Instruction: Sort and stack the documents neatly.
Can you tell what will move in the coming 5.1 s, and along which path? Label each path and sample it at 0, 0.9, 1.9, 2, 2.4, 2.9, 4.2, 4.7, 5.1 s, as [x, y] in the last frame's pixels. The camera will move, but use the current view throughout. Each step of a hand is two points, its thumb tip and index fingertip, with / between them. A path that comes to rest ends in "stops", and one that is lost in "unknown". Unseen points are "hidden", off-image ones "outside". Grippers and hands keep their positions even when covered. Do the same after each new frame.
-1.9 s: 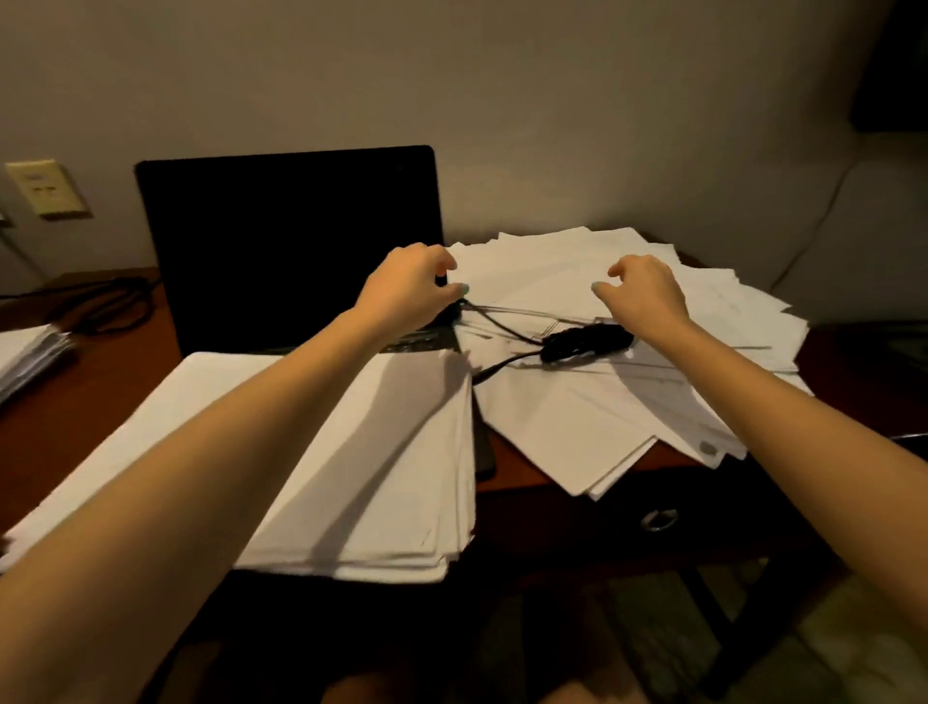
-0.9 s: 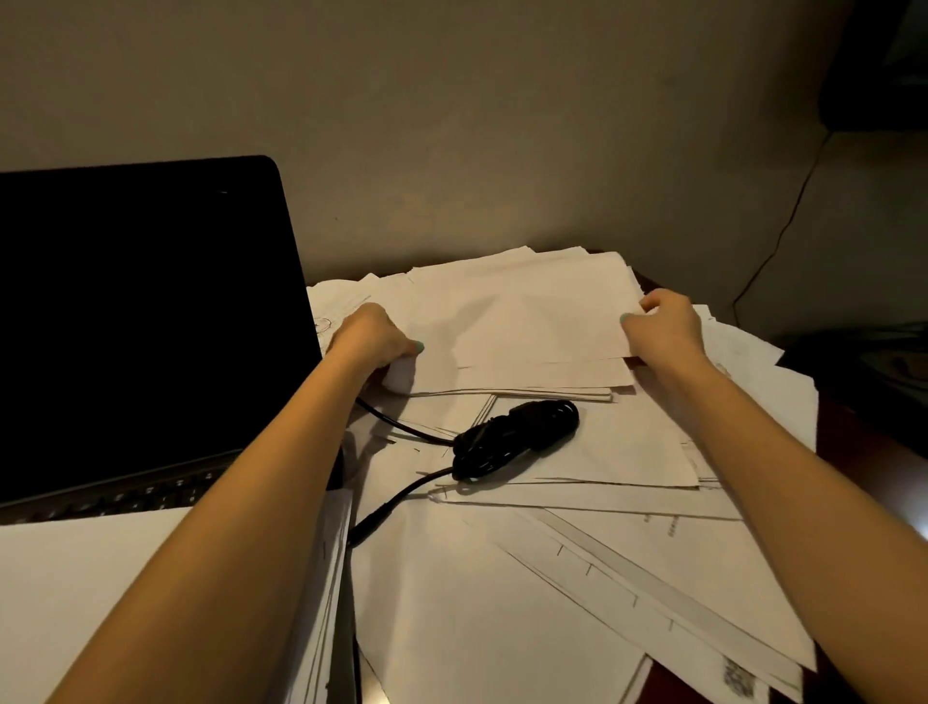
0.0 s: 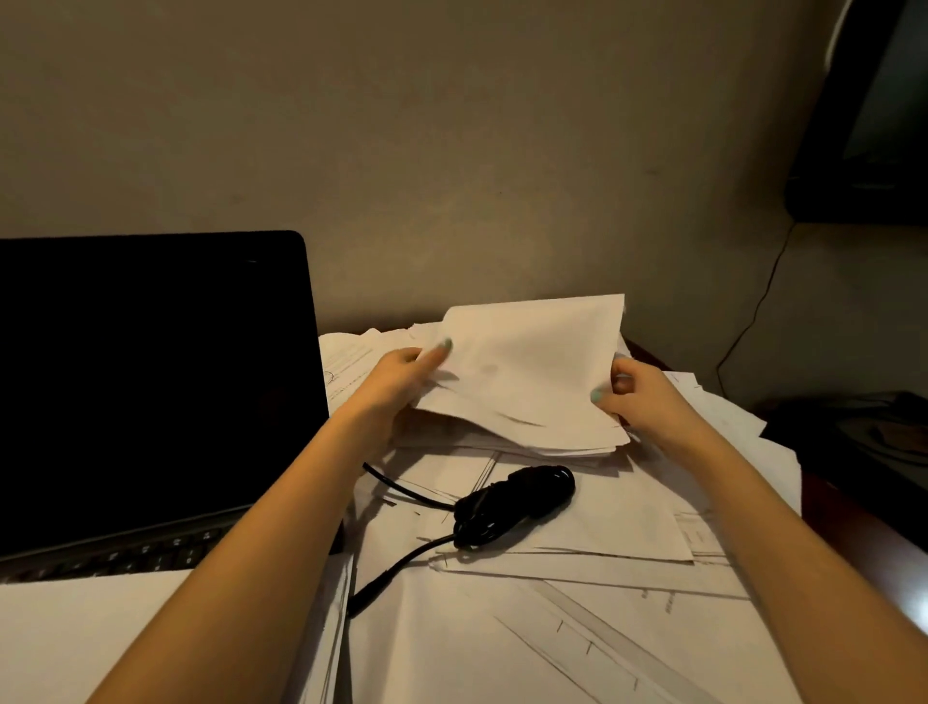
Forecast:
bunch of blank white sheets: [525, 372] [552, 318] [559, 269] [556, 269] [519, 257] [525, 242] outside [151, 633] [151, 633]
left hand: [452, 343]/[453, 366] [481, 351]/[488, 326] [495, 317]/[494, 312] [491, 339]/[493, 334] [484, 340]/[483, 343] [469, 317]/[463, 310] outside outside [376, 446]/[360, 443]
right hand: [595, 400]/[585, 384] [584, 359]/[609, 327] [616, 315]/[632, 294] [609, 326]/[620, 309] [596, 361]/[594, 359] [646, 332]/[642, 318] outside [328, 579]/[358, 528] [632, 450]/[666, 482]

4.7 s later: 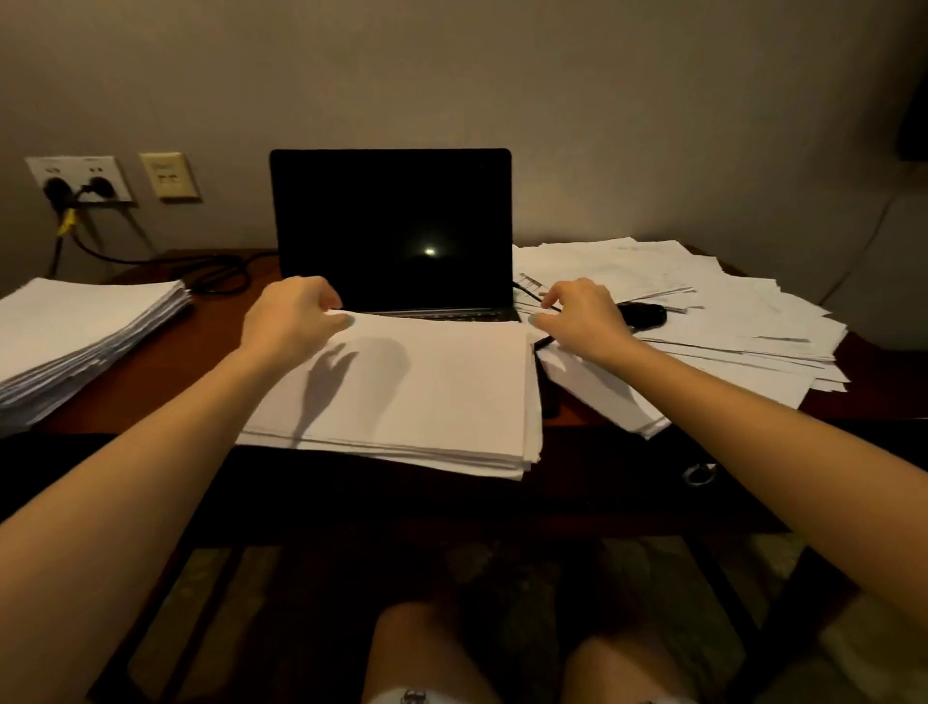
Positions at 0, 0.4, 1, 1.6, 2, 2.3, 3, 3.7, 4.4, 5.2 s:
bunch of sheets with gray striped print: [606, 276] [606, 276] [606, 276] [609, 267] [610, 268] [613, 266] [640, 275] [644, 263] [679, 201] [711, 262]
left hand: [349, 311]/[336, 298] [551, 269]/[537, 272] [577, 286]/[523, 283] [577, 280]/[525, 274] [572, 276]/[522, 276] [568, 274]/[545, 273] [579, 279]/[566, 283] [585, 260]/[577, 255] [607, 209]/[612, 216] [648, 249]/[649, 249]
right hand: [534, 313]/[544, 303] [710, 294]/[730, 304] [722, 299]/[755, 309] [716, 298]/[751, 307] [708, 282]/[743, 296] [711, 280]/[725, 285] [700, 283]/[708, 271] [797, 287]/[806, 278] outside [802, 251]/[796, 247]

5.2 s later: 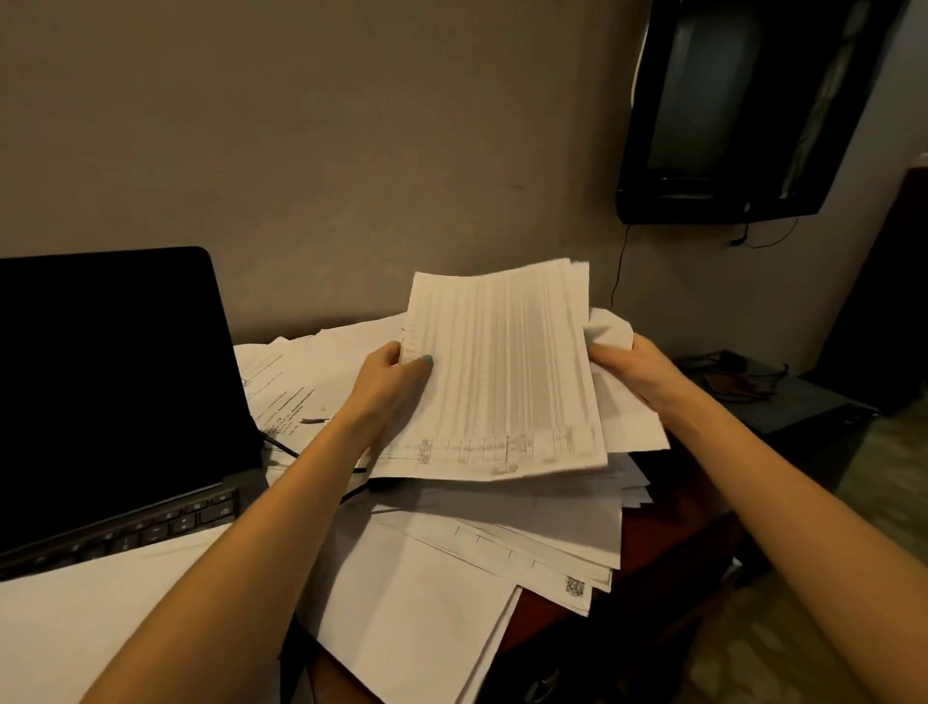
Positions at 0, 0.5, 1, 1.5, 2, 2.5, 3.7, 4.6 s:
bunch of sheets with gray striped print: [496, 375] [483, 347] [474, 325] [453, 253] [512, 270] [535, 279] [374, 279] [1, 682]
left hand: [428, 357]/[429, 354] [405, 348]/[397, 348] [398, 334]/[390, 328] [386, 263]/[350, 239] [446, 228]/[433, 191] [477, 281]/[473, 258] [283, 315]/[287, 302] outside
right hand: [578, 345]/[572, 340] [619, 313]/[604, 305] [629, 286]/[588, 290] [546, 255]/[540, 259] [600, 247]/[609, 225] [617, 219]/[624, 205] [534, 352]/[535, 340] [171, 592]/[174, 538]

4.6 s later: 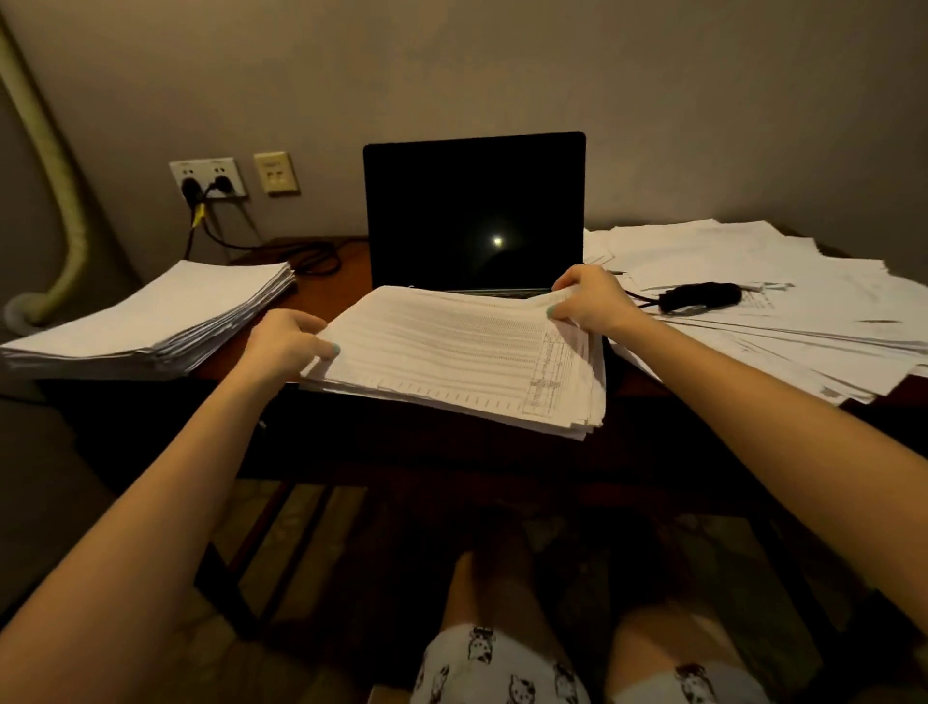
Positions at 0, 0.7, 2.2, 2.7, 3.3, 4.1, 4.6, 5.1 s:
bunch of sheets with gray striped print: [452, 353] [466, 345] [556, 242] stops
bunch of white sheets with torn edge: [682, 254] [682, 254] [716, 249] [712, 247] [709, 236] [736, 201] [744, 130] [772, 96]
left hand: [338, 347]/[327, 328] [511, 399]/[515, 374] [632, 265]/[633, 263] [620, 255]/[618, 264] [636, 223]/[647, 246] [664, 230]/[644, 231] [677, 163]/[678, 148] [698, 76]/[699, 60]
right hand: [551, 311]/[553, 290] [560, 311]/[563, 307] [818, 261]/[824, 258] [793, 264]/[800, 265] [777, 264]/[779, 260] [783, 236]/[793, 221] [791, 174]/[805, 157] [850, 139]/[862, 116]

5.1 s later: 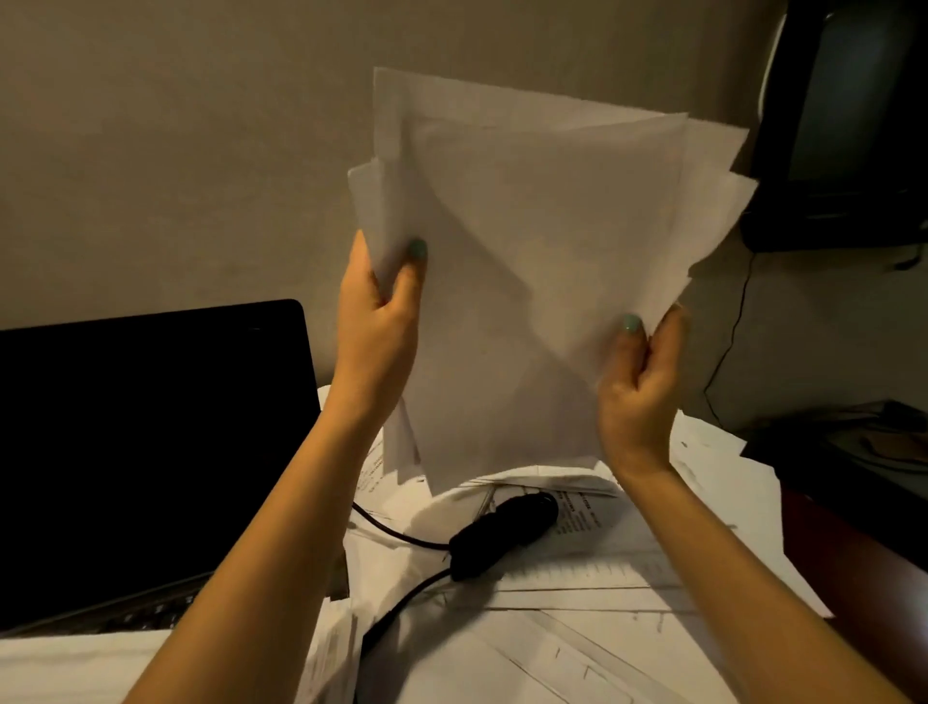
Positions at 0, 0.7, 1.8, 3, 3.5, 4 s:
bunch of white sheets with torn edge: [525, 283] [486, 312] [500, 330] [519, 361] [526, 272] [488, 314]
left hand: [421, 241]/[417, 220] [392, 284]/[371, 272] [355, 317]/[388, 340] [408, 337]/[428, 360] [447, 319]/[451, 325] [448, 364]/[441, 363]
right hand: [631, 319]/[635, 292] [566, 301]/[566, 322] [604, 326]/[599, 324] [620, 351]/[613, 350] [607, 311]/[619, 282] [562, 354]/[561, 367]

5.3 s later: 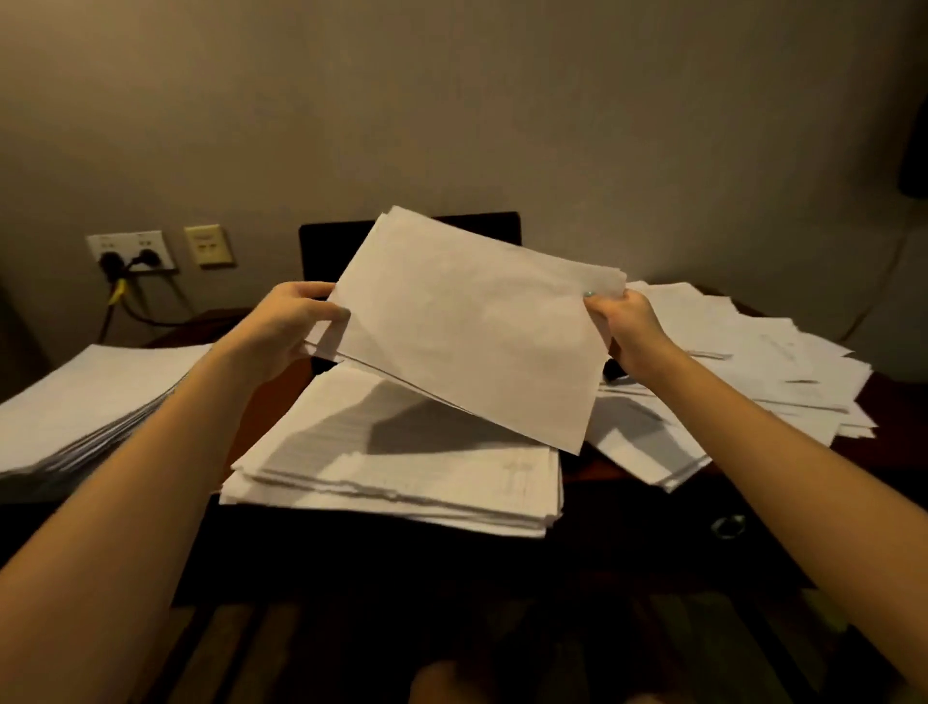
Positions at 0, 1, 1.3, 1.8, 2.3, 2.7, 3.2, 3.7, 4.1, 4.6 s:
bunch of white sheets with torn edge: [467, 322] [379, 432] stops
table sheets with red marks: [660, 322] [660, 322] [660, 322] [643, 307] [642, 285] [654, 240] [641, 284] [648, 279] [647, 273] [660, 264]
white sheet with short text block: [705, 359] [705, 359] [705, 359] [705, 359] [705, 359] [705, 359] [705, 359] [739, 341] [764, 299] [822, 241]
left hand: [348, 316]/[360, 300] [469, 340]/[461, 327] [585, 314]/[584, 306] [597, 329]/[580, 333] [586, 311]/[582, 326] [601, 293]/[594, 296] [591, 305]/[592, 309] [592, 300]/[593, 301] [590, 297]/[592, 297] [602, 289]/[602, 286]
right hand: [582, 296]/[578, 290] [608, 356]/[623, 331] [700, 334]/[717, 344] [684, 330]/[702, 335] [697, 302]/[696, 309] [712, 270]/[712, 274] [724, 332]/[730, 332] [724, 324]/[739, 304] [861, 274]/[852, 275] [886, 325]/[905, 309]

